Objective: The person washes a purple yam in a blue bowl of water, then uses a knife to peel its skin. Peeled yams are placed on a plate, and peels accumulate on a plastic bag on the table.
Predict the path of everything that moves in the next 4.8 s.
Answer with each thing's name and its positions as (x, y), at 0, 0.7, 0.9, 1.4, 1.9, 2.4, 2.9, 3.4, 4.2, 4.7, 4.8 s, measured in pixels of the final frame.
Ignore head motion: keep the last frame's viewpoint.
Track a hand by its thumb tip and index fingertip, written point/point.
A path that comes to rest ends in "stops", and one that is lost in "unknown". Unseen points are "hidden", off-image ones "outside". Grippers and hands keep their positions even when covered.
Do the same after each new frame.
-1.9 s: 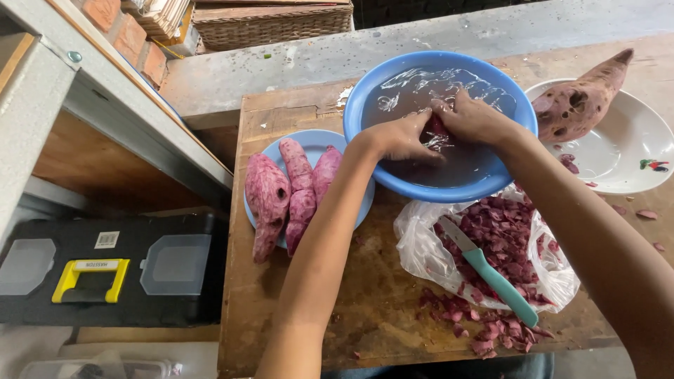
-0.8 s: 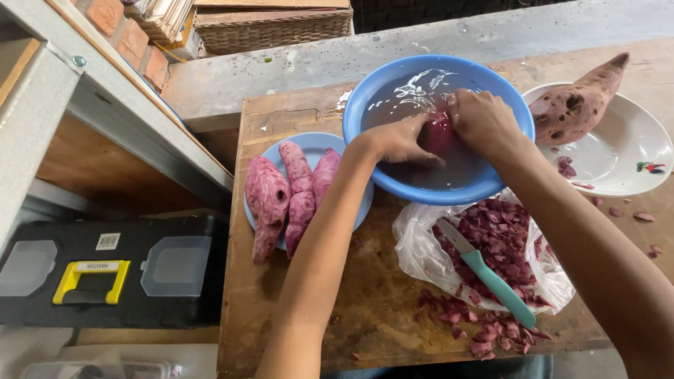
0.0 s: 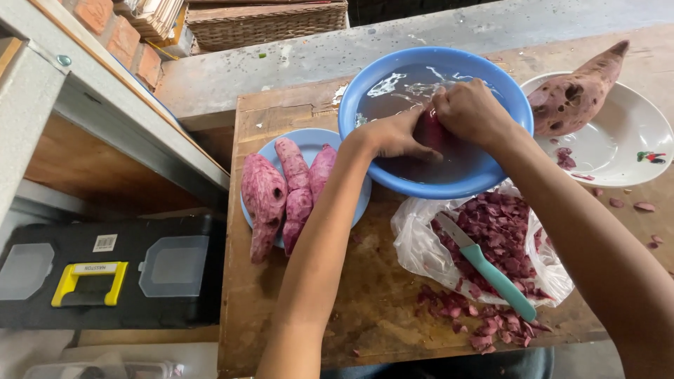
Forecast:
dark purple unpeeled yam: (433, 125) (432, 121) (429, 125) (434, 123) (447, 107) (433, 110) (424, 112) (429, 112) stops
left hand: (452, 159)/(438, 109) (453, 161)/(436, 116) (454, 161)/(434, 116) (440, 159)/(433, 94) (423, 164)/(413, 154) (422, 154)/(408, 151) (404, 151)/(405, 122) (434, 130)/(409, 114) (429, 147)/(414, 125) (442, 143)/(416, 123) (440, 143)/(409, 122)
right hand: (440, 90)/(450, 119) (440, 116)/(461, 142) (435, 111)/(451, 140) (435, 89)/(446, 122) (427, 150)/(440, 165) (443, 88)/(472, 113) (430, 94)/(461, 117) (437, 84)/(463, 113) (432, 86)/(449, 119) (437, 90)/(453, 122) (443, 84)/(459, 115)

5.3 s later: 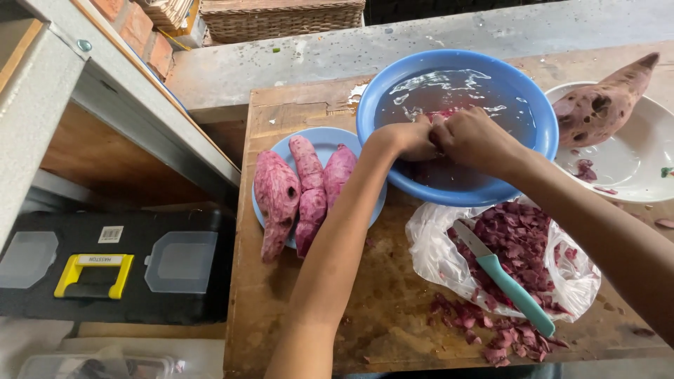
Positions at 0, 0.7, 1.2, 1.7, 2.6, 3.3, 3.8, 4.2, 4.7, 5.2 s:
dark purple unpeeled yam: (442, 121) (445, 125) (446, 124) (445, 120) (448, 123) (448, 117) (454, 89) (465, 90) (462, 92) (458, 96)
left hand: (442, 156)/(423, 127) (451, 149)/(427, 126) (453, 158)/(427, 120) (444, 154)/(429, 123) (449, 165)/(426, 124) (449, 158)/(426, 117) (448, 121)/(434, 81) (471, 126)/(448, 84) (452, 135)/(442, 89) (437, 125)/(439, 91)
right hand: (433, 122)/(452, 152) (452, 96)/(466, 116) (458, 94)/(472, 121) (452, 100)/(463, 128) (464, 81)/(478, 96) (462, 80)/(473, 107) (483, 57)/(503, 51) (478, 62)/(478, 50) (518, 38)/(469, 60) (497, 53)/(478, 59)

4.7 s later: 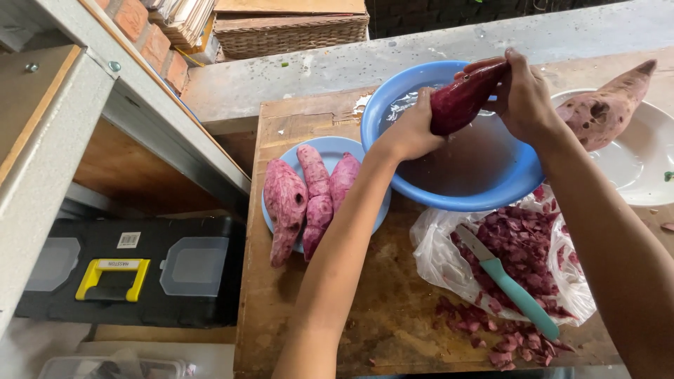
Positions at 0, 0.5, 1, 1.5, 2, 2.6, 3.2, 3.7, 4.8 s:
dark purple unpeeled yam: (459, 101) (457, 105) (447, 117) (438, 128) (442, 126) (453, 125) (460, 130) (459, 128) (450, 134)
left hand: (451, 142)/(440, 98) (437, 133)/(437, 101) (418, 139)/(441, 105) (410, 145)/(419, 142) (420, 139)/(432, 116) (417, 133)/(426, 110) (418, 107)/(434, 103) (417, 117)/(427, 115) (426, 133)/(430, 83)
right hand: (510, 49)/(465, 71) (492, 63)/(474, 69) (440, 106)/(450, 120) (429, 122)/(454, 135) (452, 101)/(449, 126) (441, 96)/(435, 117) (445, 95)/(437, 113) (452, 92)/(444, 107) (434, 110)/(438, 114)

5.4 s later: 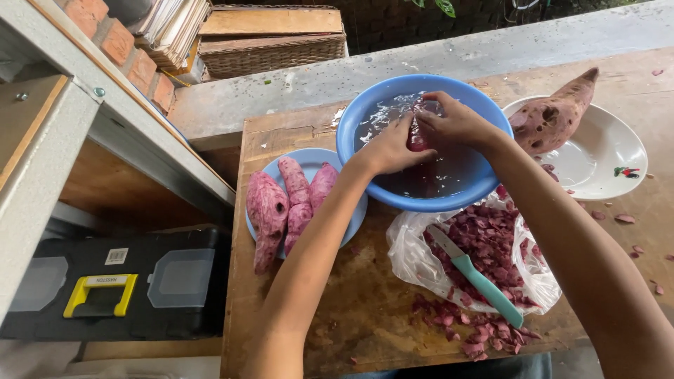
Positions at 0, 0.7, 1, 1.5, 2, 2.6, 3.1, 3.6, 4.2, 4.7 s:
dark purple unpeeled yam: (419, 139) (417, 135) (412, 141) stops
left hand: (441, 152)/(413, 114) (409, 166)/(407, 121) (413, 169)/(408, 126) (416, 169)/(401, 142) (412, 169)/(398, 143) (401, 162)/(394, 143) (403, 165)/(395, 139) (399, 157)/(396, 131) (394, 158)/(402, 125) (408, 164)/(400, 128)
right hand: (418, 115)/(420, 98) (432, 104)/(436, 112) (409, 122)/(435, 137) (407, 120)/(432, 133) (405, 133)/(421, 128) (408, 123)/(419, 130) (414, 121)/(420, 133) (403, 137)/(422, 137) (405, 148)/(422, 134) (436, 120)/(429, 124)

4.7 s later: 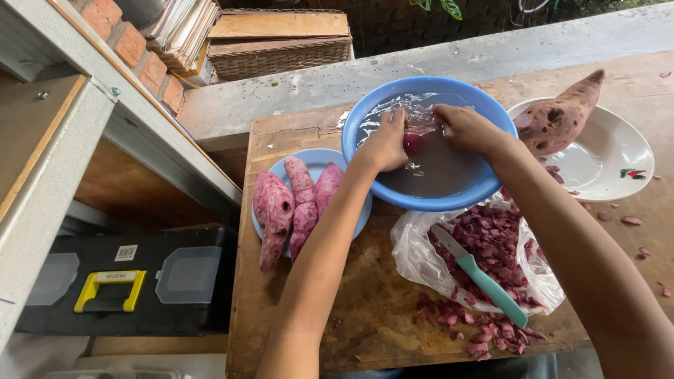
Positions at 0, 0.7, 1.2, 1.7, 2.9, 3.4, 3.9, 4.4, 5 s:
left hand: (413, 164)/(407, 128) (423, 173)/(418, 133) (421, 165)/(411, 127) (407, 160)/(407, 149) (402, 160)/(415, 124) (397, 157)/(402, 126) (401, 159)/(405, 143) (395, 158)/(402, 133) (403, 159)/(404, 139)
right hand: (442, 120)/(435, 124) (421, 114)/(442, 142) (412, 122)/(426, 142) (414, 132)/(433, 142) (416, 126)/(420, 126) (414, 131)/(416, 129) (412, 136)/(420, 131) (442, 117)/(434, 116) (436, 114)/(432, 112)

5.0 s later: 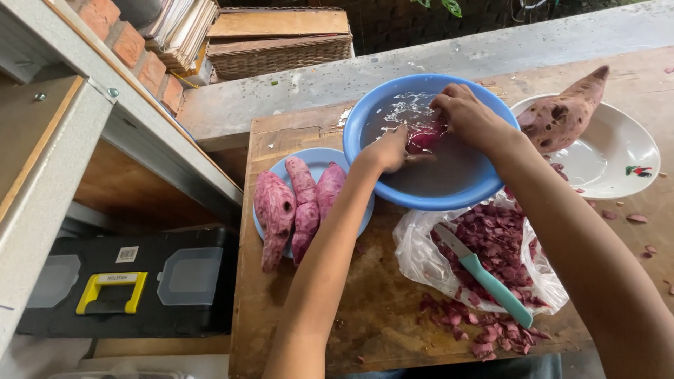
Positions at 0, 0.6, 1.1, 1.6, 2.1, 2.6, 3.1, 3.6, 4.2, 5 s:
dark purple unpeeled yam: (424, 136) (424, 136) (425, 137) (427, 138) (424, 143) (424, 137) (424, 138) (423, 141) (424, 119) (423, 123)
left hand: (404, 158)/(404, 138) (398, 157)/(405, 134) (395, 154)/(404, 134) (441, 155)/(407, 137) (442, 170)/(406, 138) (433, 150)/(408, 130) (434, 161)/(409, 131) (432, 166)/(414, 128) (434, 139)/(411, 116) (430, 158)/(408, 116)
right hand: (437, 113)/(432, 110) (441, 111)/(439, 111) (436, 114)/(440, 112) (446, 106)/(453, 100) (421, 125)/(432, 117) (441, 118)/(448, 104) (452, 102)/(457, 91) (439, 107)/(455, 84) (443, 89)/(451, 91) (432, 92)/(445, 86)

